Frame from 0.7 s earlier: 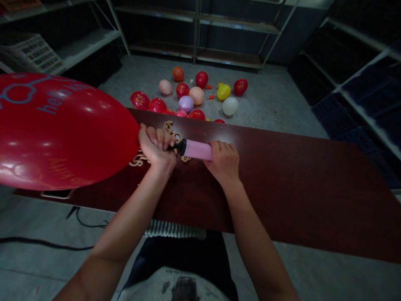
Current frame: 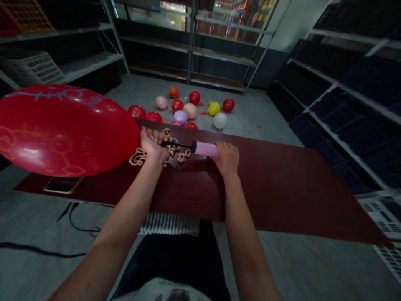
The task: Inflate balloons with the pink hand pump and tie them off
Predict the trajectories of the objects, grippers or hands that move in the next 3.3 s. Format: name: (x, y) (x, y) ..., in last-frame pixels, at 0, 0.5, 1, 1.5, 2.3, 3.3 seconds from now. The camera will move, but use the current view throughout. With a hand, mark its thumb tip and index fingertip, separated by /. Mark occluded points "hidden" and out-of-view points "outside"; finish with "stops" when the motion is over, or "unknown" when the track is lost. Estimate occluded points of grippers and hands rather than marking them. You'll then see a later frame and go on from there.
red Hello Kitty balloon: (68, 131) (79, 125) (94, 115) (75, 128) (78, 131) (44, 5)
pink hand pump: (207, 149) (217, 148) (195, 152) (197, 150) (217, 147) (203, 148)
left hand: (145, 126)/(149, 140) (130, 119)/(139, 137) (147, 120)/(158, 142) (149, 123)/(156, 141) (136, 118)/(145, 137) (160, 86)/(164, 110)
right hand: (215, 152)/(215, 146) (221, 151)/(223, 146) (197, 160)/(202, 155) (203, 153)/(205, 148) (219, 153)/(222, 147) (201, 153)/(209, 147)

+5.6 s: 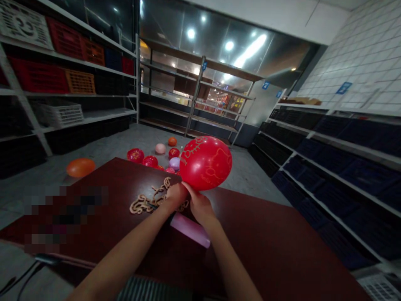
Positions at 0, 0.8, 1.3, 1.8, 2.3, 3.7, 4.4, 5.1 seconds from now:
red Hello Kitty balloon: (206, 163) (211, 171) (208, 170) (217, 169) (212, 168) (214, 172) (205, 170) (204, 171)
beige string: hidden hidden hidden hidden hidden (192, 181) (199, 193) (205, 187)
right hand: (193, 199)/(183, 184) (197, 199)/(194, 194) (196, 199)/(197, 201) (198, 196)/(197, 193) (202, 196)/(199, 195) (203, 192)/(198, 189) (195, 196)/(190, 192) (199, 192)/(194, 194)

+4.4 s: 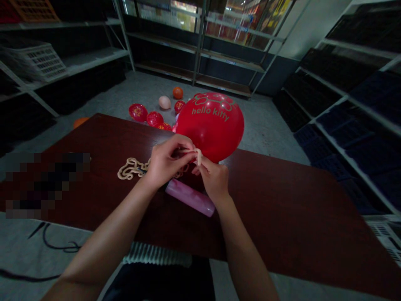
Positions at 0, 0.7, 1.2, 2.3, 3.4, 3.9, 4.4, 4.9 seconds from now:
red Hello Kitty balloon: (210, 125) (206, 127) (213, 127) (215, 127) (226, 130) (197, 124) (189, 120) (210, 123)
beige string: (199, 157) (207, 150) (212, 151) (192, 147) (195, 151) (219, 155) (218, 159) (205, 158)
left hand: (198, 154)/(194, 145) (205, 162)/(210, 155) (202, 159)/(207, 157) (186, 134)/(185, 137) (191, 138)/(190, 140) (206, 164)/(209, 161) (209, 175)/(216, 173) (204, 162)/(204, 156)
right hand: (196, 160)/(190, 155) (198, 158)/(193, 159) (208, 152)/(200, 142) (197, 157)/(193, 162) (200, 162)/(205, 170) (231, 147)/(234, 157) (222, 149)/(226, 158) (217, 154)/(216, 167)

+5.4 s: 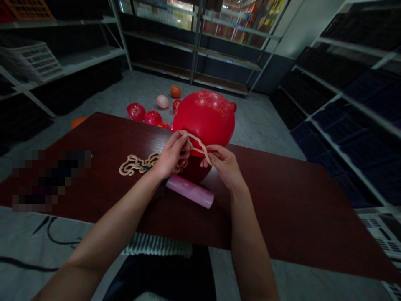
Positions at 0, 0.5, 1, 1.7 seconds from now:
red Hello Kitty balloon: (204, 121) (206, 122) (196, 118) (200, 119)
beige string: (198, 145) (198, 144) (208, 161) (201, 167)
left hand: (191, 134)/(186, 140) (190, 136)/(189, 144) (203, 165)/(197, 164) (202, 147)/(198, 148)
right hand: (206, 154)/(203, 150) (207, 156)/(202, 155) (209, 154)/(201, 149) (194, 156)/(195, 157)

